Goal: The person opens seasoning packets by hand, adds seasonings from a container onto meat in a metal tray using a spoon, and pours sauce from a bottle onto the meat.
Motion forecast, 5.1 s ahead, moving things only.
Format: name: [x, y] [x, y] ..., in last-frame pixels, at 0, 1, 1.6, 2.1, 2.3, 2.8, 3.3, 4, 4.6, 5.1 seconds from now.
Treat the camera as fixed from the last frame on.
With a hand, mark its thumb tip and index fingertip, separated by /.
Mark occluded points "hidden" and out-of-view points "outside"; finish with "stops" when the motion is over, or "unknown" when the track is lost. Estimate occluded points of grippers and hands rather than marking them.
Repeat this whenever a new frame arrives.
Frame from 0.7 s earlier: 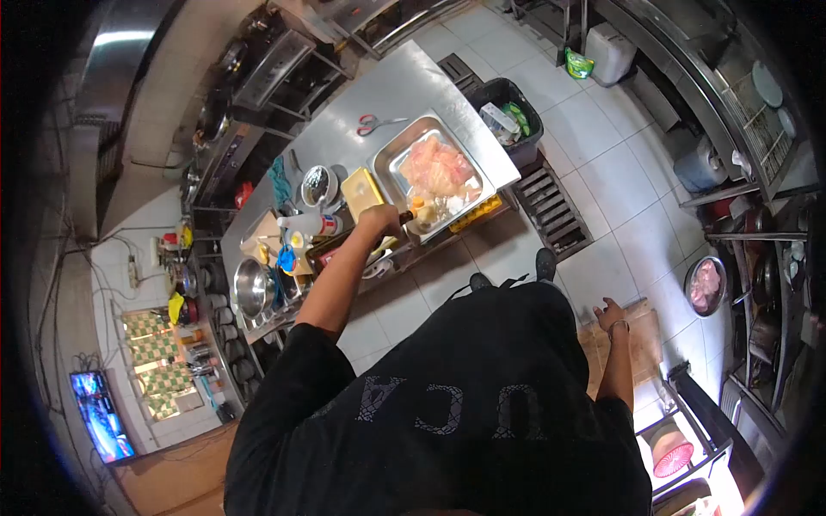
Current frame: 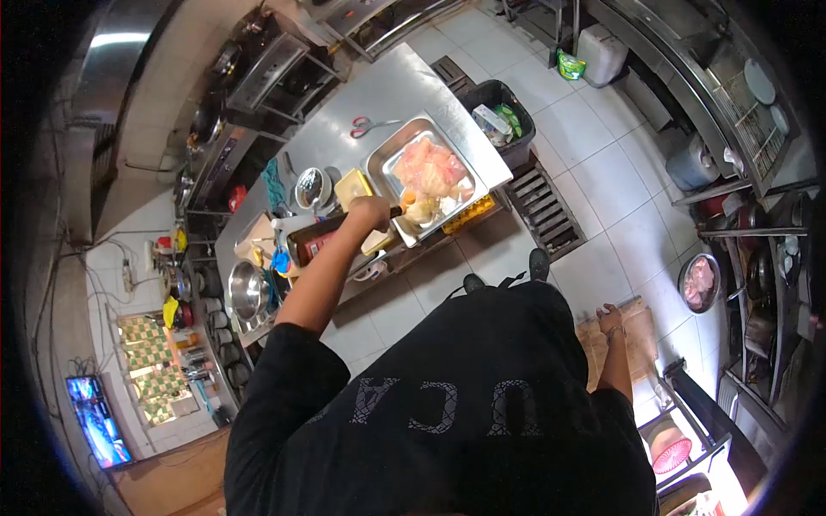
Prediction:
dark sauce bottle with red label: [325, 236] [325, 241] [328, 247] [362, 246] [370, 259] [275, 184] [211, 144] [201, 147] [203, 182] [271, 244]
left hand: [381, 231]/[379, 222] [377, 232]/[375, 221] [377, 239]/[376, 228] [390, 231]/[381, 225] [392, 213]/[378, 222] [213, 127]/[239, 139] [128, 99]/[160, 100] [125, 109]/[155, 109] [130, 141]/[157, 144] [233, 187]/[252, 197]
right hand: [598, 310]/[606, 304] [603, 320]/[608, 317] [605, 323]/[611, 321] [601, 317]/[606, 312] [600, 319]/[605, 316] [589, 296]/[594, 291] [585, 267]/[590, 262] [576, 276]/[582, 272] [568, 291]/[574, 287] [565, 327]/[570, 322]

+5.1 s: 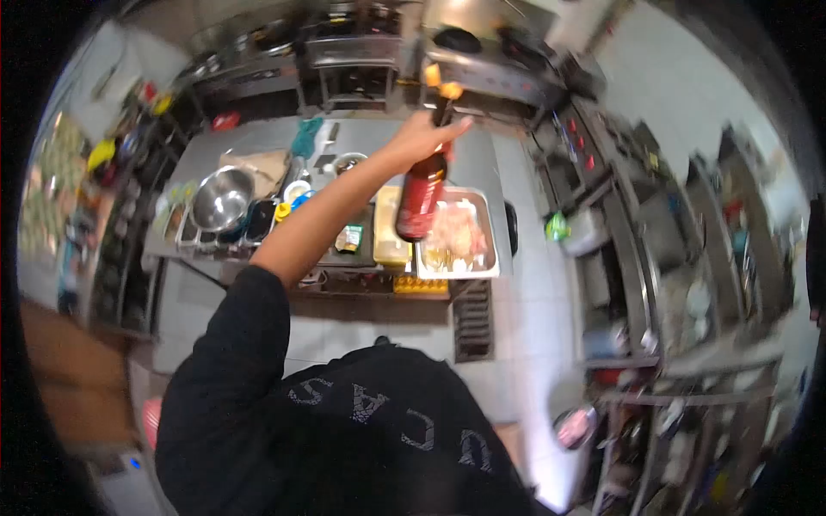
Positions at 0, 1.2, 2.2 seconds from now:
dark sauce bottle with red label: [423, 184] [408, 296] [414, 287]
left hand: [468, 126]/[450, 142] [442, 266]/[424, 268] [413, 278]/[407, 280]
right hand: [490, 406]/[492, 405] [445, 478]/[447, 475] [388, 420]/[413, 425]

